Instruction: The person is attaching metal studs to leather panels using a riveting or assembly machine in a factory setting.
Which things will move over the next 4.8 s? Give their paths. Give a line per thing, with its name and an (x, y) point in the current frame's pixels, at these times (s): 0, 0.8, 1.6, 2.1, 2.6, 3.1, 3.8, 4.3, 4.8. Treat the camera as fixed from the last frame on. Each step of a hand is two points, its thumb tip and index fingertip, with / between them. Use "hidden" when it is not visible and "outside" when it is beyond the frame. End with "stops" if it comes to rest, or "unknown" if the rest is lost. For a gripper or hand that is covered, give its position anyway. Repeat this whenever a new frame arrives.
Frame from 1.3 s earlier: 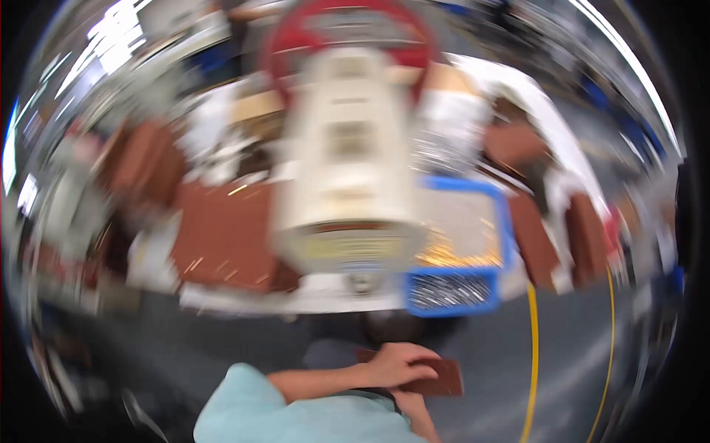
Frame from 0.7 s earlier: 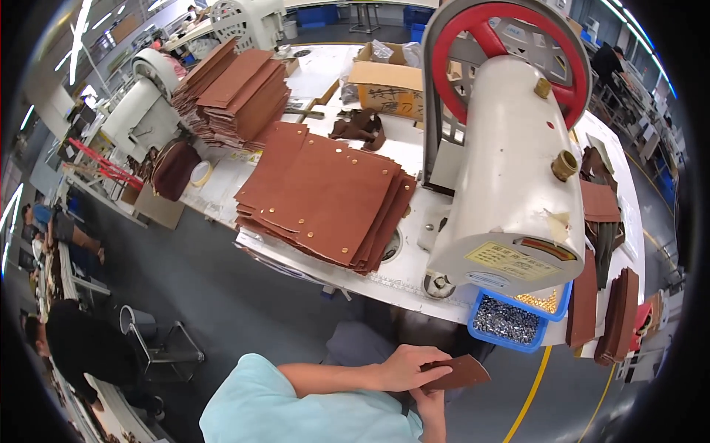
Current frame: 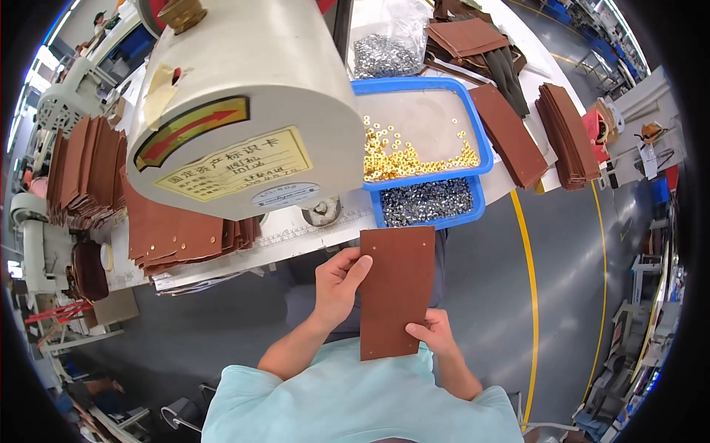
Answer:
brown leather panel with punched holes: (396, 291) (413, 246) (407, 254) (405, 254) (403, 252) (402, 252) (401, 251) (396, 252) (383, 257)
brown leather panel with pale backing: (75, 161) (74, 161) (71, 153) (78, 156) (78, 156) (77, 157) (78, 156) (45, 171) (117, 271)
left hand: (365, 260)/(373, 248) (76, 181)/(67, 180) (62, 173)/(63, 179) (82, 175)/(76, 182) (82, 179)/(78, 184) (79, 183)/(77, 184) (76, 185)/(75, 183) (47, 188)/(40, 182) (102, 337)/(93, 332)
right hand: (409, 327)/(400, 316) (421, 274)/(419, 251) (410, 283)/(413, 258) (408, 281)/(409, 259) (406, 279)/(409, 259) (405, 277)/(406, 259) (403, 276)/(405, 257) (399, 276)/(400, 258) (389, 284)/(384, 272)

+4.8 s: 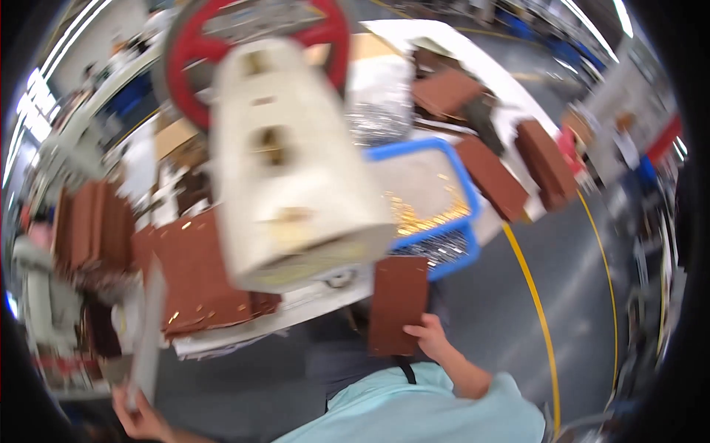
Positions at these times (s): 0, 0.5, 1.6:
brown leather panel with punched holes: (398, 306) (461, 301) hidden
brown leather panel with pale backing: (148, 330) (424, 325) (496, 175)
left hand: (129, 390)/(119, 384) (382, 395)/(389, 399) (251, 311)/(233, 298)
right hand: (406, 329)/(400, 319) (466, 324)/(463, 306) (519, 196)/(518, 182)

